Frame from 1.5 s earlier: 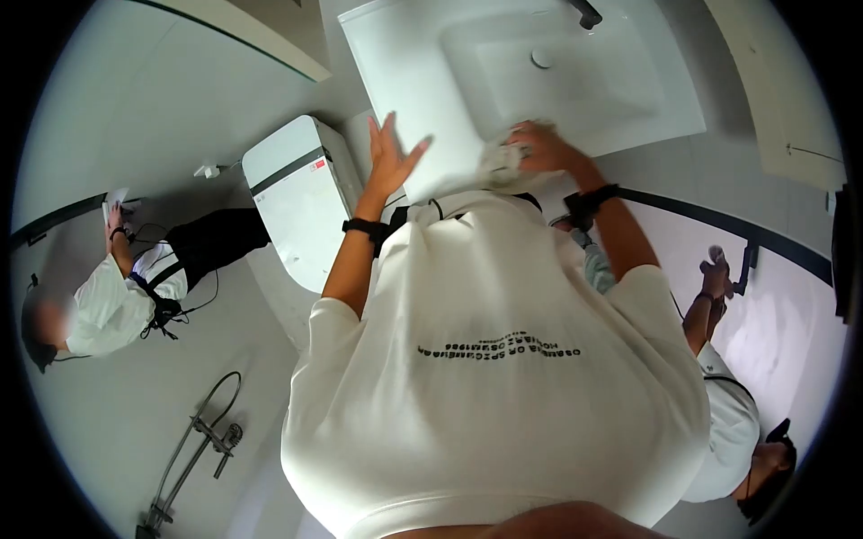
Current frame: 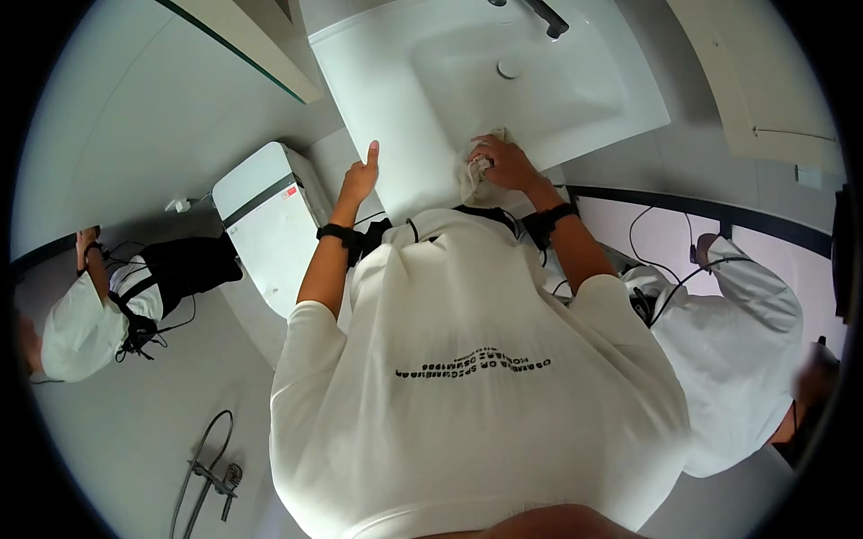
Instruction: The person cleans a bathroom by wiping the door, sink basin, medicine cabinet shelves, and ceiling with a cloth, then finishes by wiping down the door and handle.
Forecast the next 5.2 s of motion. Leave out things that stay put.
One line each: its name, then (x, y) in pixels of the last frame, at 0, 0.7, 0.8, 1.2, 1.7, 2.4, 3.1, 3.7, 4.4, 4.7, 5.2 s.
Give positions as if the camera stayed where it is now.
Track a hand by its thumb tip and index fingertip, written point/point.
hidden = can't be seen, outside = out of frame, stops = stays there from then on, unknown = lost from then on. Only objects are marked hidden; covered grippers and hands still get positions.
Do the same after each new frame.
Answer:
white cloth: (480, 167) (462, 126) (461, 124) (464, 114) (488, 93) (504, 85) (455, 97) (602, 83) (640, 73) (627, 65) (565, 81)
black-framed frosted glass door: (769, 267) (769, 267) (769, 267) (769, 267) (769, 267) (769, 267) (769, 267) (769, 267) (818, 329) (818, 327) (811, 326)
left hand: (376, 143)/(366, 173) (368, 127)/(361, 161) (368, 129)/(360, 163) (361, 120)/(355, 158) (346, 123)/(348, 161) (335, 118)/(340, 160) (426, 138)/(416, 73) (594, 145)/(571, 59) (648, 127)/(635, 74) (635, 102)/(617, 59) (559, 114)/(554, 69)
right hand: (491, 169)/(477, 158) (455, 132)/(468, 122) (452, 132)/(466, 122) (455, 109)/(470, 100) (483, 96)/(502, 83) (514, 88)/(525, 73) (463, 123)/(476, 91) (593, 120)/(591, 82) (806, 235)/(807, 252) (801, 220)/(799, 246) (798, 228)/(790, 251)

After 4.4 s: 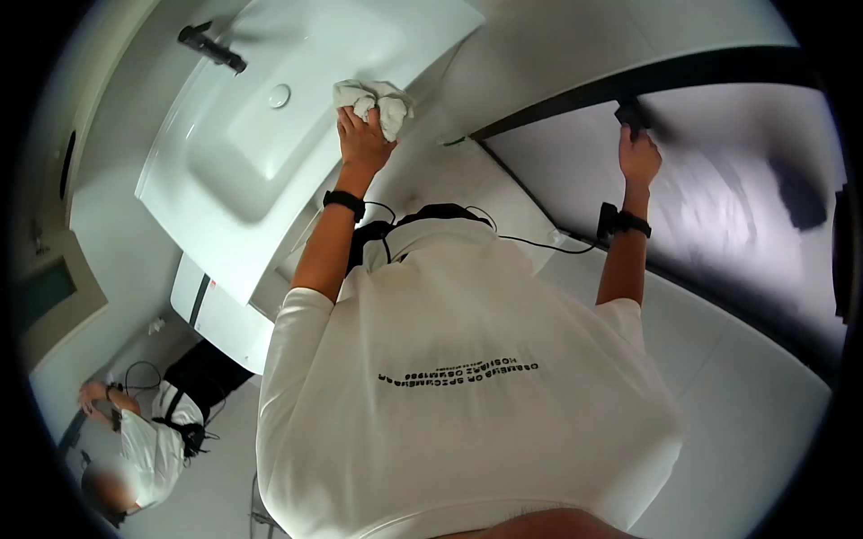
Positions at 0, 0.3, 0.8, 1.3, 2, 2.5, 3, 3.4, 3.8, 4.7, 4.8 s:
white cloth: (374, 104) (370, 94) (327, 146) (330, 140) (343, 118) (304, 169) (310, 156) (305, 155) (373, 82) (285, 157) (270, 167)
black-framed frosted glass door: (701, 189) (693, 184) (695, 185) (684, 198) (679, 204) (689, 179) (642, 193) stops
left hand: (397, 140)/(370, 108) (387, 120)/(360, 95) (332, 173)/(316, 144) (335, 163)/(319, 123) (351, 142)/(339, 109) (321, 191)/(304, 162) (317, 170)/(308, 142) (314, 179)/(312, 156) (373, 120)/(373, 90) (298, 181)/(275, 158) (282, 195)/(256, 177)
right hand: (622, 125)/(638, 135) (597, 121)/(617, 138) (600, 128)/(607, 147) (596, 128)/(610, 144) (597, 138)/(610, 145) (582, 139)/(596, 143) (450, 129)/(451, 97) (327, 195)/(306, 171) (377, 125)/(378, 85) (284, 167)/(279, 162) (263, 180)/(258, 179)

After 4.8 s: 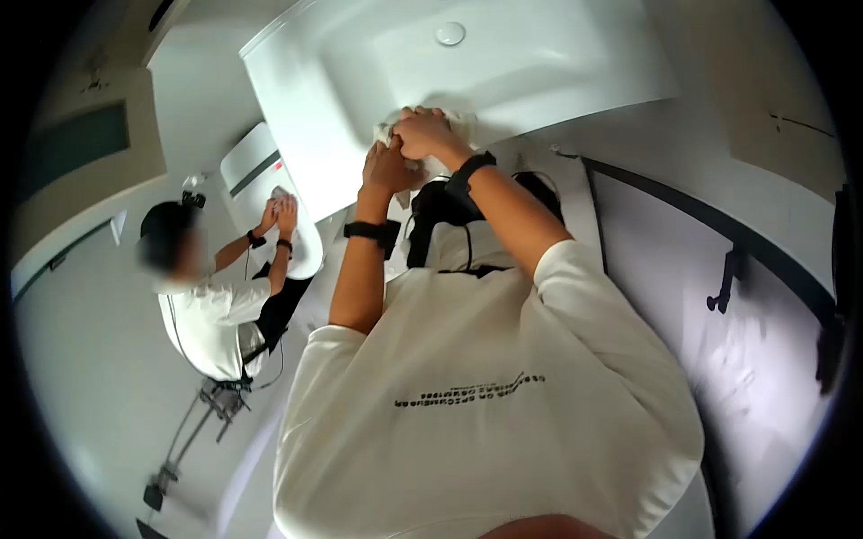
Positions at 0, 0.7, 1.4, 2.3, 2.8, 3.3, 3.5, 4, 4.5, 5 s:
white cloth: (421, 135) (520, 68) (511, 155) (484, 214) (540, 339) (541, 403) (547, 409) (569, 445) (560, 450) (547, 435)
left hand: (423, 175)/(398, 136) (464, 113)/(454, 95) (495, 168)/(490, 139) (463, 204)/(464, 167) (536, 320)/(544, 311) (559, 396)/(570, 395) (571, 406)/(576, 401) (564, 442)/(579, 453) (547, 459)/(562, 468) (531, 435)/(538, 442)
right hand: (408, 148)/(401, 141) (520, 70)/(528, 65) (506, 143)/(506, 132) (489, 248)/(504, 233) (532, 359)/(543, 360) (515, 409)/(509, 418) (520, 413)/(511, 404) (557, 451)/(559, 454) (553, 425)/(562, 433) (540, 425)/(550, 435)

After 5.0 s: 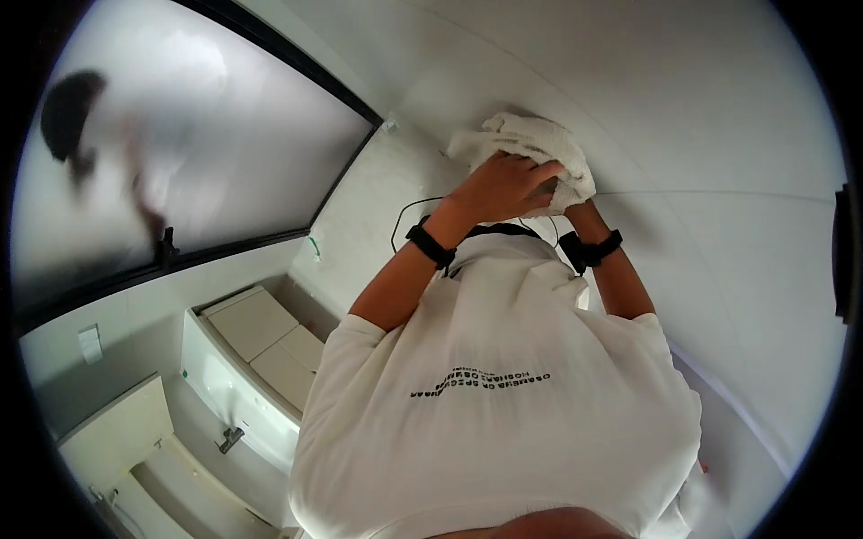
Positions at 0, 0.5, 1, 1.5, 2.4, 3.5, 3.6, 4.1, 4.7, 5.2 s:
white cloth: (533, 152) (560, 156) (601, 167) (506, 112) (498, 34) (587, 137) (589, 133) (470, 63) (493, 24) (621, 149)
left hand: (546, 203)/(556, 169) (552, 170)/(567, 150) (606, 180)/(621, 123) (506, 103)/(498, 77) (469, 96)/(478, 49) unknown
right hand: (525, 181)/(537, 133) (522, 209)/(515, 176) (560, 202)/(563, 169) (503, 161)/(488, 137) (512, 86)/(532, 30) (686, 168)/(735, 141) (639, 150)/(679, 118) (496, 82)/(486, 23) (541, 15)/outside (737, 150)/(774, 114)

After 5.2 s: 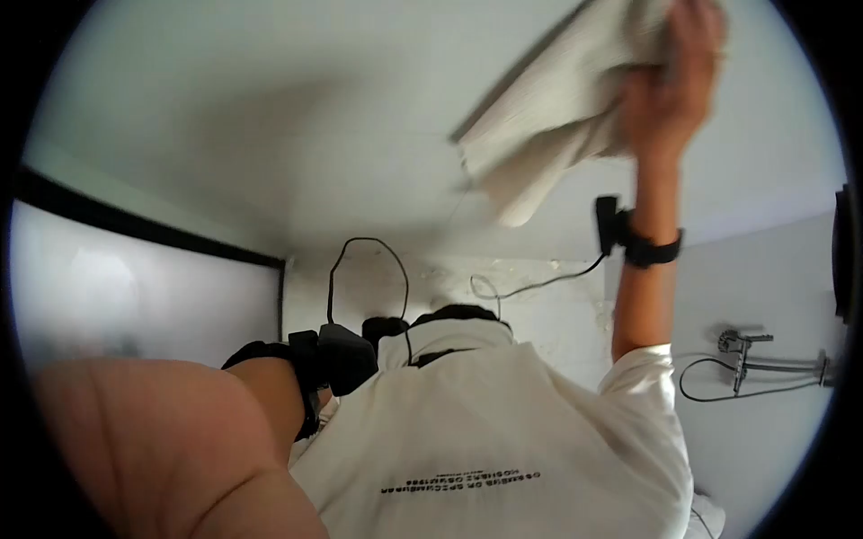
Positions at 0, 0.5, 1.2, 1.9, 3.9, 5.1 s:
white cloth: (573, 105) (496, 224) (586, 151) (676, 221) (722, 328) (774, 318)
right hand: (653, 56)/(665, 5) (469, 213)/(440, 214) (608, 152)/(607, 101) (713, 170)/(731, 127) (776, 212)/(796, 186) (775, 298)/(793, 272)

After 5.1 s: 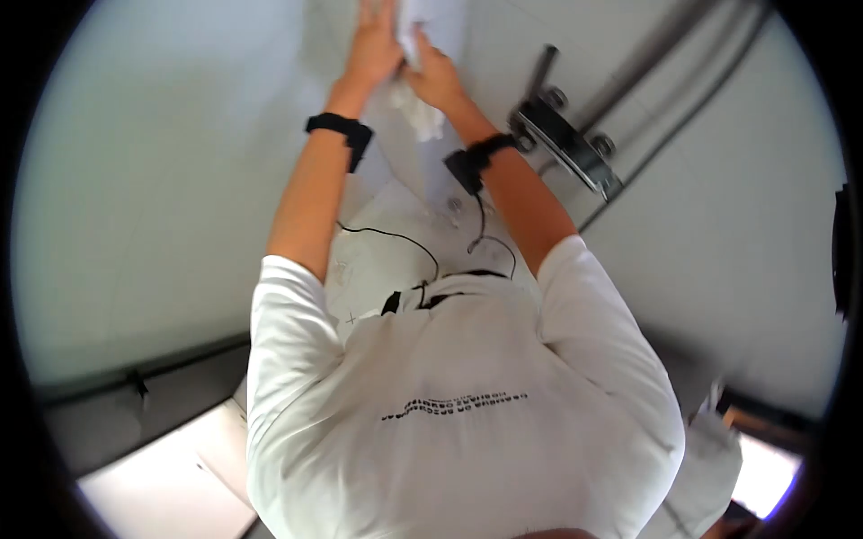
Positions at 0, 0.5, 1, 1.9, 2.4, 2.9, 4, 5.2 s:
white cloth: (415, 88) (412, 57) (406, 39) outside (407, 40) (332, 233) (125, 296) (128, 472)
left hand: (393, 32)/outside (395, 22)/outside outside outside (401, 55)/(380, 47) (327, 249)/(317, 233) (165, 389)/(159, 388) (130, 471)/(129, 477)
right hand: (403, 71)/(417, 26) (416, 98)/(434, 54) (421, 28)/(413, 14) outside (395, 62)/(394, 46) (359, 258)/(333, 237) (132, 295)/(119, 297) (149, 414)/(143, 408)

